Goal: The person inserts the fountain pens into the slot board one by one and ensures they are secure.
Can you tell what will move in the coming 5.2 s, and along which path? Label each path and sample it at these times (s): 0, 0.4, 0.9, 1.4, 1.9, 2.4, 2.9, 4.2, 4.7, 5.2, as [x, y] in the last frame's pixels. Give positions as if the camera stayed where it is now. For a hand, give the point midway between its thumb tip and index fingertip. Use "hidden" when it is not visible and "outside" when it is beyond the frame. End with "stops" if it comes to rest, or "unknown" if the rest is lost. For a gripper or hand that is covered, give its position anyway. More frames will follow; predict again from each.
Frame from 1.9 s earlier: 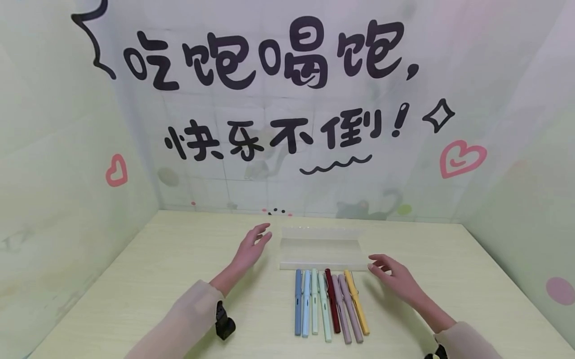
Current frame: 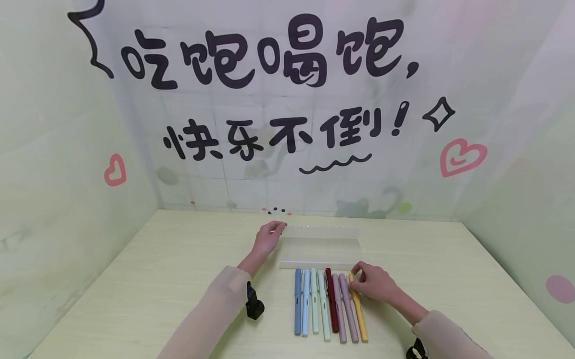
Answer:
yellow fountain pen: [358, 307] [370, 310] [371, 295] [370, 277] [370, 255] [369, 244] [366, 233] [362, 236] stops
right hand: [343, 280] [345, 279] [348, 263] [352, 247] [357, 225] [358, 215] [356, 209] [350, 216] stops

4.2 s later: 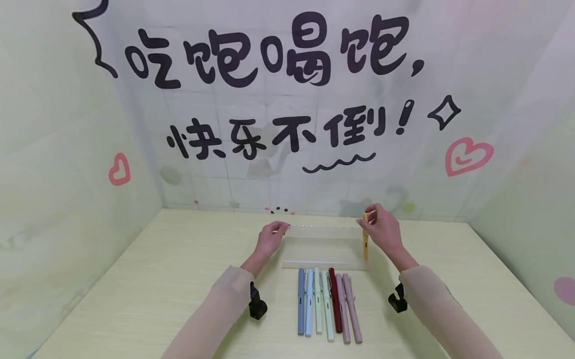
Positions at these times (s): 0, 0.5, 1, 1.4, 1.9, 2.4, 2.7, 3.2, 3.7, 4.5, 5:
mauve fountain pen: [352, 308] [352, 308] [352, 308] [352, 308] [352, 308] [352, 308] [352, 308] [352, 308] [361, 309] [369, 304] [369, 291]
right hand: [354, 216] [352, 216] [353, 215] [358, 215] [350, 236] [344, 266] [341, 274] [337, 278] [339, 279] [342, 276] [345, 263]

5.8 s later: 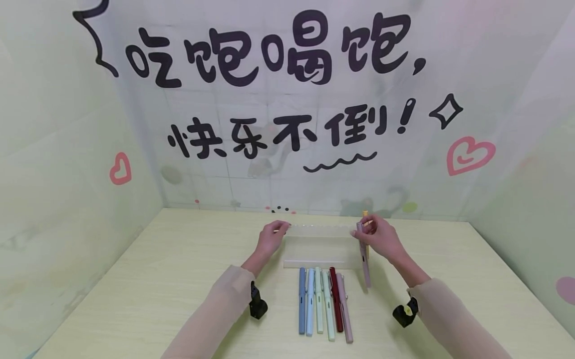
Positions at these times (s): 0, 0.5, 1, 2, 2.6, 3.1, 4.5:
mauve fountain pen: [364, 255] [362, 238] [361, 232] stops
right hand: [349, 229] [351, 214] [352, 209] [347, 216] [348, 214] [350, 216] [348, 228]

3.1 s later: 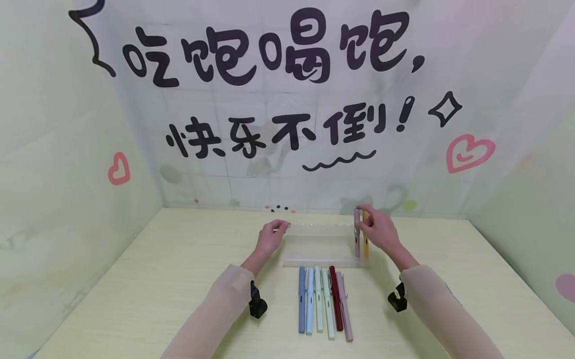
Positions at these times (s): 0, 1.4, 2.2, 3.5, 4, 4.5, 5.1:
right hand: [349, 215] [347, 227] [336, 256] [335, 278] [335, 278] [334, 279] [335, 272]

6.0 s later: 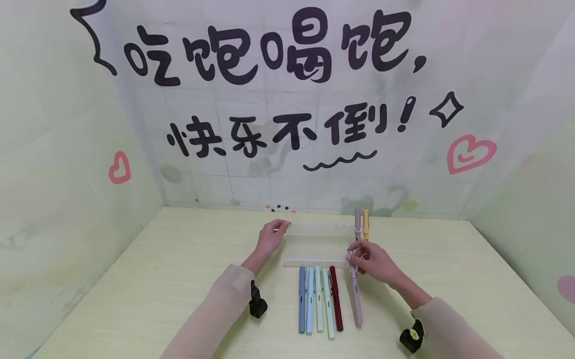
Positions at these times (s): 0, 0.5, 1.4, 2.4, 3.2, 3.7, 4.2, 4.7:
mauve fountain pen: [356, 289] [357, 270] [357, 246] [354, 231] [352, 234] stops
right hand: [339, 256] [343, 240] [345, 218] [348, 204] [345, 211] [339, 214] stops

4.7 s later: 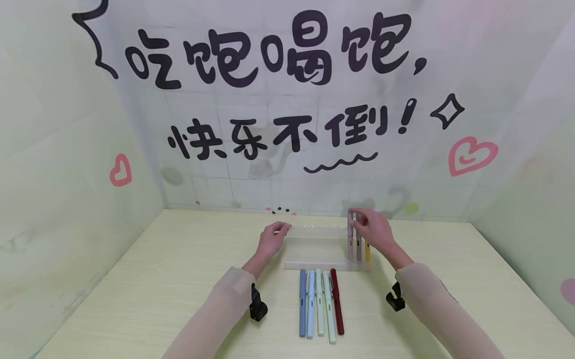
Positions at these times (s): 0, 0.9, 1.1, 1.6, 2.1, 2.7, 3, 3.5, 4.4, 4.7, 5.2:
dark red fountain pen: [337, 301] [337, 301] [337, 301] [337, 301] [337, 301] [337, 301] [337, 302] [342, 304] [354, 307] [353, 305] [349, 299]
right hand: [342, 216] [344, 215] [344, 215] [342, 230] [337, 253] [326, 271] [322, 276] [324, 279] [333, 281] [332, 278] [332, 270]

